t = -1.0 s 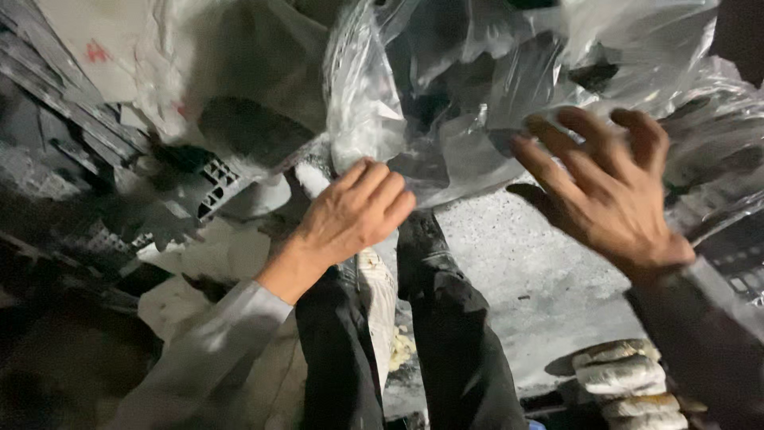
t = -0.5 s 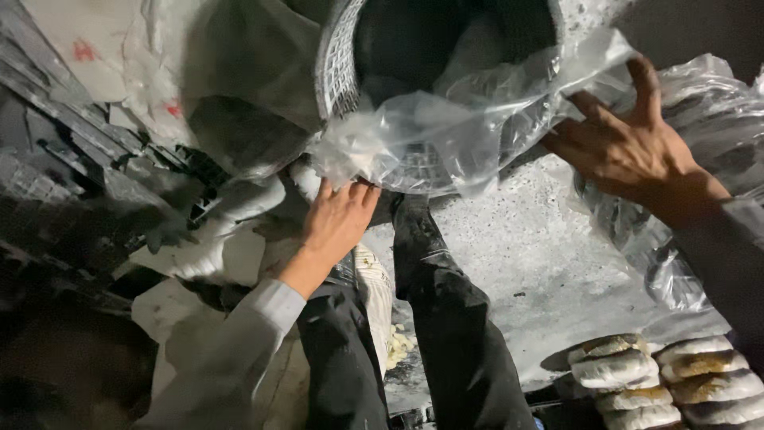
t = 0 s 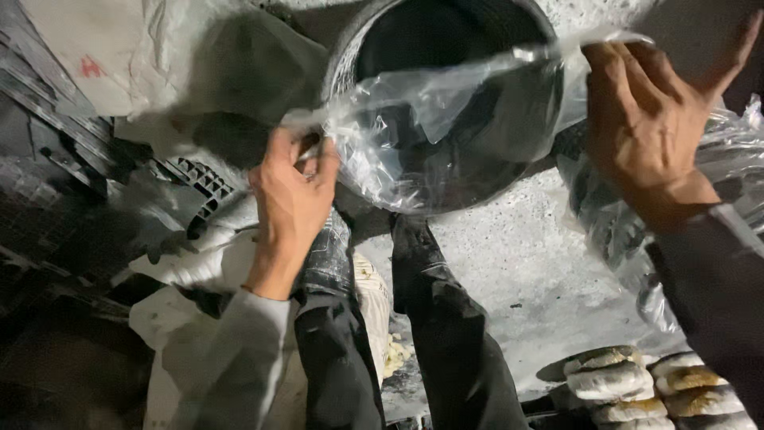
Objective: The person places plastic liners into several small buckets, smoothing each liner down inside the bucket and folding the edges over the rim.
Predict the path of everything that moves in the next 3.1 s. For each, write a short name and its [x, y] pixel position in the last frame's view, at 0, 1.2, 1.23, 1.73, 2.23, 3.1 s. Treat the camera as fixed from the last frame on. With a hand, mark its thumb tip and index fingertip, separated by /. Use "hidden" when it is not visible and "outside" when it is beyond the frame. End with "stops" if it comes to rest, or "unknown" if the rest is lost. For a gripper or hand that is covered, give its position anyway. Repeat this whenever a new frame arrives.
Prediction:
clear plastic liner: [436, 113] [432, 96] [429, 98] [416, 104] [413, 109] [422, 90]
small dark plastic bucket: [444, 96] [452, 72] [447, 78] [440, 86] [428, 94] [408, 73]
left hand: [330, 144]/[313, 129] [316, 125]/[309, 117] [364, 130]/[354, 111] [454, 95]/[420, 55] [327, 155]/[307, 143] [335, 145]/[317, 139]
right hand: [622, 81]/[599, 49] [560, 48]/[592, 35] [561, 58]/[579, 44] [523, 123]/[532, 91] [454, 57]/[464, 11] outside

